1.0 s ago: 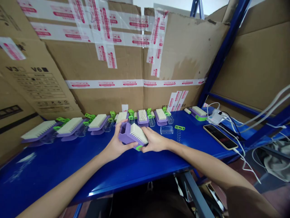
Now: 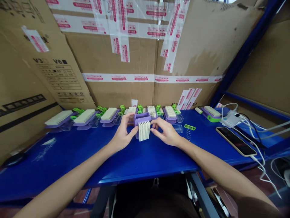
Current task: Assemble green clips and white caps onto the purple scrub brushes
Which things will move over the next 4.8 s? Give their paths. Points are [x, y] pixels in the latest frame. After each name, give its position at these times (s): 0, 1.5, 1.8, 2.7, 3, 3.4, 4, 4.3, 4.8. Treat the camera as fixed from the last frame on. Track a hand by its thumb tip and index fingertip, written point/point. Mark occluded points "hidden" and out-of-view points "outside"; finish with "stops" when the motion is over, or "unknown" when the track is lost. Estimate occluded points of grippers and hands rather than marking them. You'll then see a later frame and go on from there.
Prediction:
purple scrub brush with white bristles: [143, 127] [141, 127] [140, 127] [140, 128] [141, 127] [144, 127] [150, 127] stops
green clip with metal spring: [190, 127] [190, 127] [190, 127] [194, 119] [186, 95] [161, 66] [154, 85] [151, 86] [151, 96]
left hand: [138, 126]/[135, 114] [145, 136]/[139, 117] [144, 133]/[139, 117] [139, 129]/[135, 117] [140, 129]/[136, 117] [146, 130]/[141, 119] [145, 93]/[143, 91] [142, 98]/[140, 94] [144, 98]/[142, 97]
right hand: [152, 129]/[150, 126] [172, 115]/[175, 119] [181, 114]/[185, 119] [190, 117]/[194, 118] [186, 96]/[190, 98] [160, 75]/[162, 77] [152, 94]/[154, 94] [149, 94]/[153, 93] [151, 102]/[154, 100]

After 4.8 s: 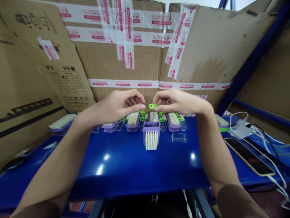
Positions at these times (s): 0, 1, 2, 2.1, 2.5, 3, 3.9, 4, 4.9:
green clip with metal spring: [153, 107] [152, 115] [147, 121] [148, 121] [148, 122] [149, 123] [152, 124] stops
left hand: [146, 106]/[144, 104] [148, 117]/[147, 112] [145, 123]/[143, 122] [145, 124]/[144, 123] [149, 126]/[144, 126] [147, 125]/[145, 124] [146, 125]/[145, 123] [146, 125]/[145, 123] [149, 135]/[146, 111]
right hand: [153, 110]/[157, 107] [154, 120]/[157, 115] [150, 126]/[153, 120] [150, 126]/[154, 121] [150, 126]/[153, 121] [149, 128]/[153, 121] [156, 123]/[157, 121] [156, 123]/[157, 121] [161, 114]/[159, 115]

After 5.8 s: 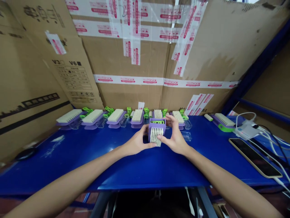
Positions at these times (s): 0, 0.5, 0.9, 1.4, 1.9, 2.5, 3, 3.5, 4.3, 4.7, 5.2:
left hand: [157, 144]/[154, 126] [156, 144]/[153, 126] [156, 145]/[153, 126] [155, 146]/[153, 126] [154, 140]/[153, 123] [155, 131]/[151, 119] [156, 135]/[153, 122] [155, 136]/[153, 123] [156, 139]/[154, 126] [156, 140]/[155, 125] [156, 142]/[155, 125]
right hand: [156, 137]/[165, 115] [154, 138]/[163, 115] [154, 138]/[162, 116] [158, 133]/[163, 116] [161, 126]/[164, 115] [155, 132]/[159, 121] [155, 134]/[156, 123] [155, 134]/[156, 124] [154, 136]/[155, 125] [155, 137]/[156, 125] [154, 139]/[155, 125]

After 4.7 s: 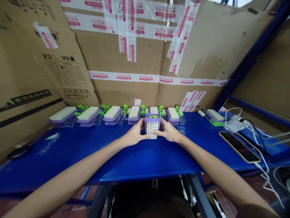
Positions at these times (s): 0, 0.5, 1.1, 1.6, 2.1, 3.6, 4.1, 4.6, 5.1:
green clip with metal spring: [153, 117] [153, 117] [152, 116] [152, 116] [153, 116] [150, 125] [151, 127] [155, 121] [149, 116]
left hand: [153, 135]/[151, 121] [153, 137]/[151, 121] [152, 139]/[151, 122] [153, 139]/[152, 122] [152, 132]/[150, 121] [153, 139]/[150, 124] [152, 138]/[150, 124] [150, 134]/[146, 121] [149, 131]/[144, 119]
right hand: [151, 132]/[152, 121] [151, 134]/[151, 121] [151, 135]/[151, 119] [151, 137]/[151, 120] [151, 137]/[151, 121] [154, 142]/[151, 119] [157, 137]/[154, 114] [171, 117]/[171, 118] [167, 130]/[173, 126]

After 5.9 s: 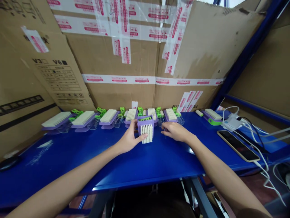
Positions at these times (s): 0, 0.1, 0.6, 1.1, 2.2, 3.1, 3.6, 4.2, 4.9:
purple scrub brush with white bristles: [146, 129] [146, 129] [147, 129] [145, 129] [144, 130] [147, 133] [146, 133] [149, 135] [149, 136]
green clip with metal spring: [145, 119] [146, 119] [146, 119] [145, 119] [144, 120] [146, 122] [146, 122] [148, 124] hidden
white oblong cap: [199, 113] [199, 113] [199, 113] [199, 113] [194, 115] [191, 111] [165, 97] [153, 115] [148, 120]
left hand: [147, 134]/[143, 121] [147, 134]/[143, 122] [147, 134]/[143, 121] [146, 134]/[138, 116] [144, 134]/[139, 119] [146, 137]/[140, 120] [146, 137]/[140, 118] [149, 139]/[144, 120] [142, 131]/[142, 117]
right hand: [162, 132]/[163, 132] [162, 131]/[163, 131] [164, 128]/[165, 128] [192, 111]/[193, 111] [191, 116]/[198, 114] [188, 113]/[191, 111] [166, 103]/[167, 99] [154, 120]/[153, 112] [150, 124]/[148, 116]

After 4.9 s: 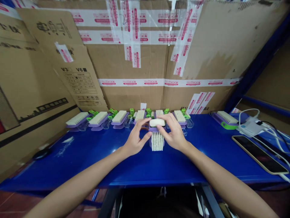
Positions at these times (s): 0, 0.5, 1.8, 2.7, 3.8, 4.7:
purple scrub brush with white bristles: [157, 138] [157, 138] [153, 139] [151, 139] [151, 139] [153, 139]
white oblong cap: [157, 122] [156, 123] [152, 124] [150, 122] [150, 122] [152, 123]
left hand: [151, 132]/[151, 119] [151, 131]/[151, 120] [147, 129]/[146, 120] [145, 127]/[145, 120] [148, 125]/[148, 121] [155, 137]/[150, 122]

